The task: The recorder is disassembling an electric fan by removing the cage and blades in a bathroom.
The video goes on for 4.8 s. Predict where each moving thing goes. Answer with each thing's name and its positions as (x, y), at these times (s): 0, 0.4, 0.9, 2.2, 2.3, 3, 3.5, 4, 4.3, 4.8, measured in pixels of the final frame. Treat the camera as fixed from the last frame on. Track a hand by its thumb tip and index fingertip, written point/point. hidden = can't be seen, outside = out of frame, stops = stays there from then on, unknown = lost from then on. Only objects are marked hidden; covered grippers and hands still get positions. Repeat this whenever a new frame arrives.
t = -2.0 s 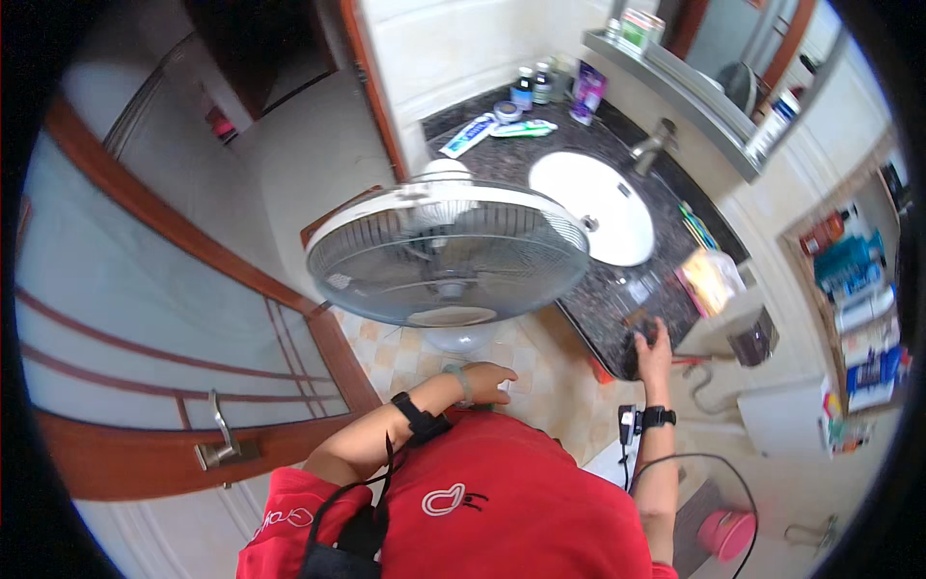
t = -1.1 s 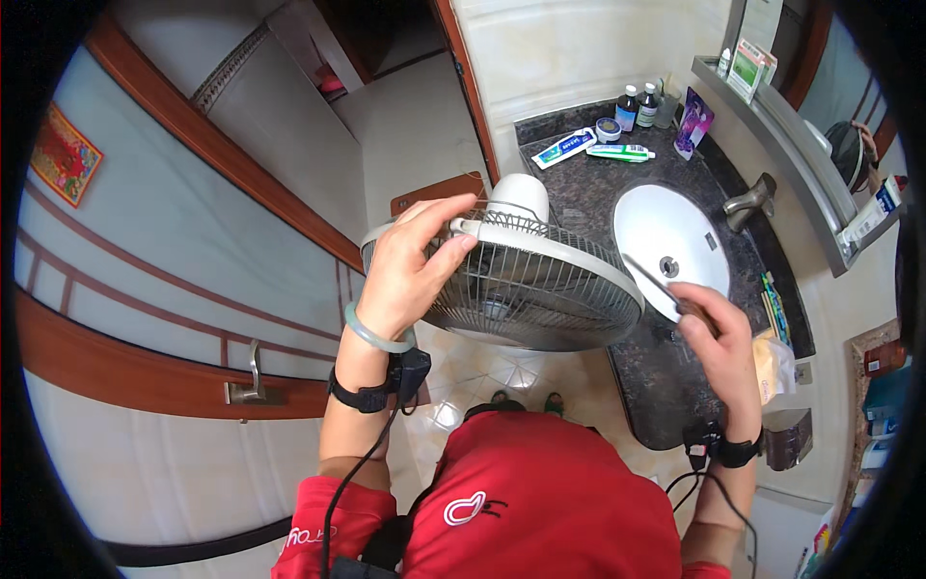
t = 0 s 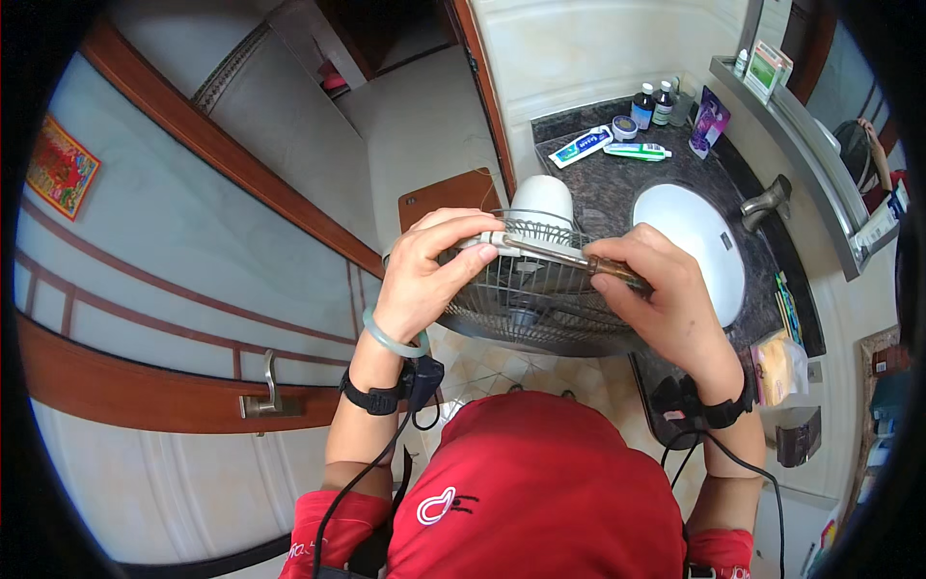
brown-handled screwdriver: (586, 262) (581, 260) (574, 255) (576, 253) (576, 253) (573, 250) (574, 244) (576, 246) stops
right hand: (606, 284)/(601, 254) (598, 280)/(600, 256) (579, 270)/(604, 265) (597, 279)/(607, 256) (595, 274)/(603, 249) (584, 261)/(608, 246) (589, 257)/(598, 234) (589, 252)/(603, 237) (595, 256)/(615, 245) (598, 264)/(617, 250)

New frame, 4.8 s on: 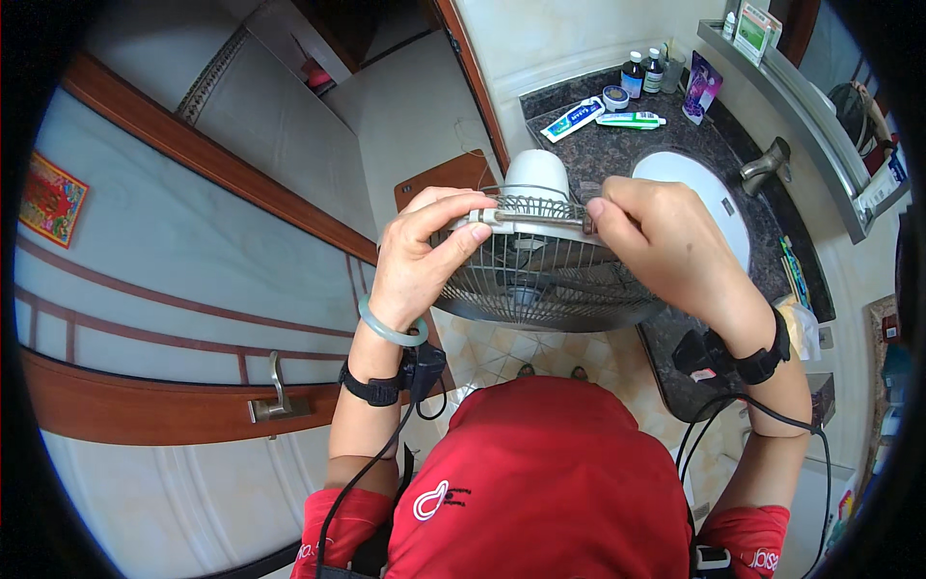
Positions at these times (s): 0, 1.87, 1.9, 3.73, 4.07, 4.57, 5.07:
left hand: (488, 230)/(488, 205) (488, 233)/(487, 206) (488, 234)/(488, 207) (484, 235)/(484, 207) (480, 234)/(481, 209) (481, 236)/(468, 211) (467, 236)/(458, 215)

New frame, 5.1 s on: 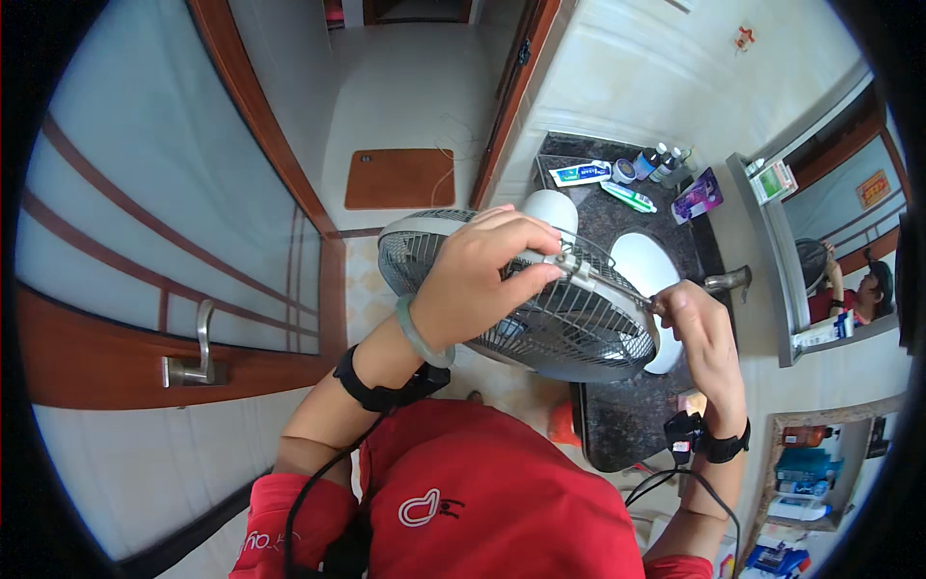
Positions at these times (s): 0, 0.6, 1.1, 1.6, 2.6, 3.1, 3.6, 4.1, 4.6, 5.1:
brown-handled screwdriver: (637, 298) (650, 309) (658, 313) (653, 313) (645, 305) (644, 302) (649, 306) (650, 303) (660, 320) (659, 352)
white plastic fan rim ring: (547, 261) (547, 261) (547, 261) (547, 261) (547, 261) (547, 261) (547, 261) (547, 261) (547, 261) (522, 259)
left hand: (549, 272)/(552, 249) (555, 281)/(555, 256) (555, 279)/(555, 255) (557, 281)/(562, 256) (556, 280)/(564, 254) (554, 282)/(563, 255) (557, 283)/(569, 256) (554, 279)/(565, 250) (533, 270)/(550, 227) (407, 234)/(414, 210)
right hand: (663, 305)/(664, 311) (657, 319)/(669, 308) (660, 326)/(670, 317) (658, 331)/(672, 314) (657, 326)/(671, 313) (660, 323)/(664, 302) (660, 324)/(660, 303) (658, 323)/(667, 295) (657, 329)/(665, 310) (648, 360)/(659, 343)

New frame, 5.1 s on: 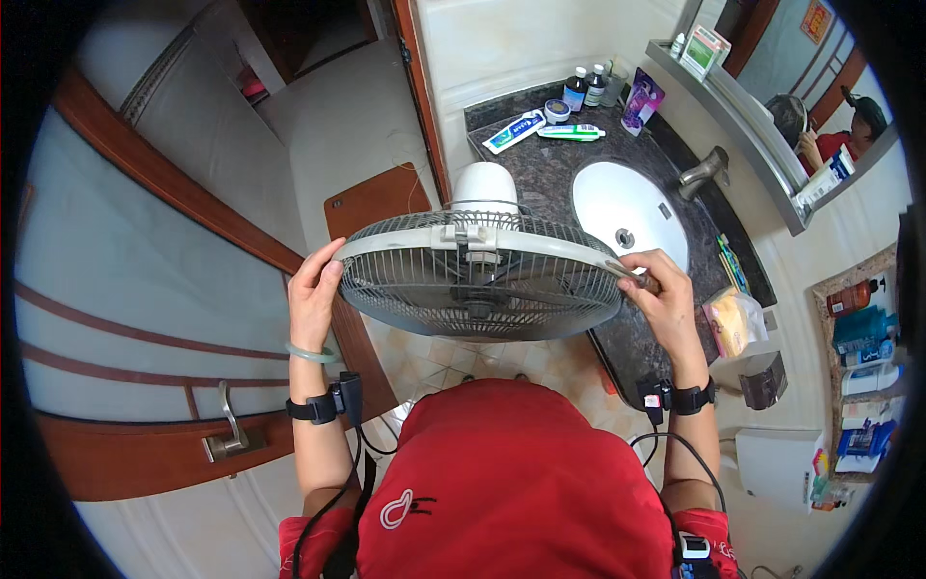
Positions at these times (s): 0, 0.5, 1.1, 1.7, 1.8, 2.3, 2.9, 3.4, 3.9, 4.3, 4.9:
brown-handled screwdriver: (631, 275) (629, 300) (630, 302) (626, 300) (625, 301) (680, 340) hidden hidden hidden (688, 332) (688, 332)
front wire fan grille: (480, 294) (480, 298) (478, 303) (470, 293) (470, 292) (456, 284) (477, 288) (477, 305) (479, 313) (481, 302) (484, 297)
white plastic fan rim ring: (477, 237) (478, 247) (475, 251) (468, 235) (474, 238) (468, 228) (483, 226) (475, 252) (478, 263) (484, 252) (496, 234)
left hand: (342, 264)/(343, 241) (334, 264)/(336, 253) (331, 271)/(336, 257) (367, 292)/(391, 284) (389, 297)/(410, 290) (389, 298)/(402, 291) unknown
right hand: (622, 288)/(627, 265) (618, 282)/(628, 267) (621, 284)/(631, 270) (616, 286)/(623, 268) (616, 286)/(620, 265) (678, 339)/(683, 338) (605, 270)/(609, 234) (602, 285)/(612, 266) (593, 321)/(616, 281) (593, 323)/(624, 272) (576, 337)/(607, 311)

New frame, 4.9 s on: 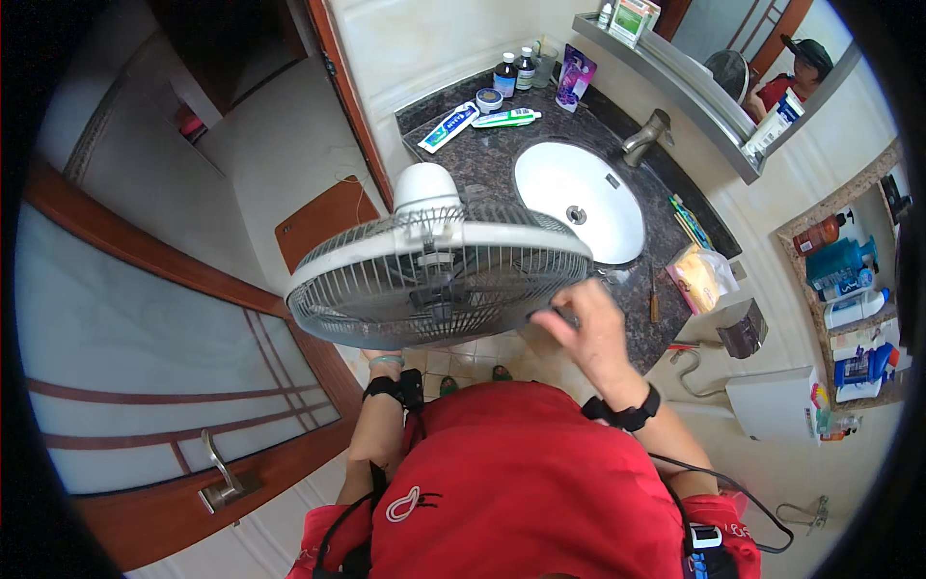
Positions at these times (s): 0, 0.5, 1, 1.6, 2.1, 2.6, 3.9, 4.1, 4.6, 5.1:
front wire fan grille: (438, 300) (439, 298) (424, 310) (428, 310) (430, 326) (448, 358) (645, 479) (649, 481) (648, 496) (663, 517)
white plastic fan rim ring: (434, 236) (433, 241) (417, 276) (422, 307) (428, 314) (449, 312) (656, 471) (651, 478) (627, 493) (634, 481)
right hand: (535, 326)/(563, 293) (568, 302)/(586, 258) (548, 324)/(570, 303) (547, 309)/(582, 258) (546, 335)/(569, 289) (532, 371)/(540, 334) (650, 486)/(653, 483) (647, 489)/(650, 486) (651, 508)/(651, 508) (648, 522)/(652, 521)

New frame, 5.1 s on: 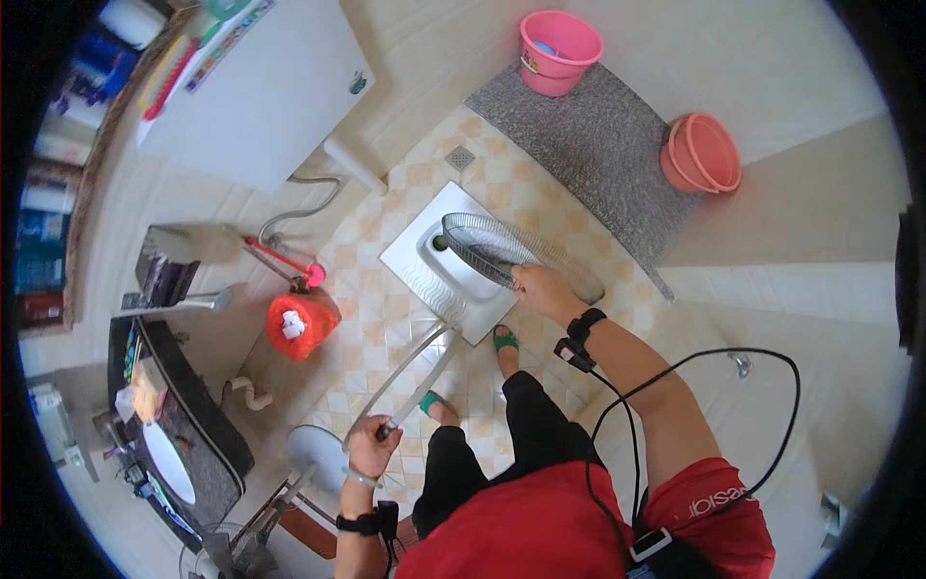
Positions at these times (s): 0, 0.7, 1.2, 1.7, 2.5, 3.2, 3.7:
front wire fan grille: (518, 256) (519, 214) (531, 215) stops
white plastic fan rim ring: (402, 384) (411, 320) (415, 314) (426, 341) (327, 470) (177, 527) (166, 449)
left hand: (400, 434)/(389, 423) (394, 376)/(385, 369) (396, 360)/(388, 352) (430, 397)/(427, 386) (369, 518)/(363, 510) outside (239, 504)/(232, 499)
right hand: (520, 294)/(520, 283) (525, 258)/(522, 255) (555, 268)/(556, 266) (514, 300)/(507, 313) (404, 397)/(409, 392) (211, 518)/(175, 449) (189, 381)/(185, 354)

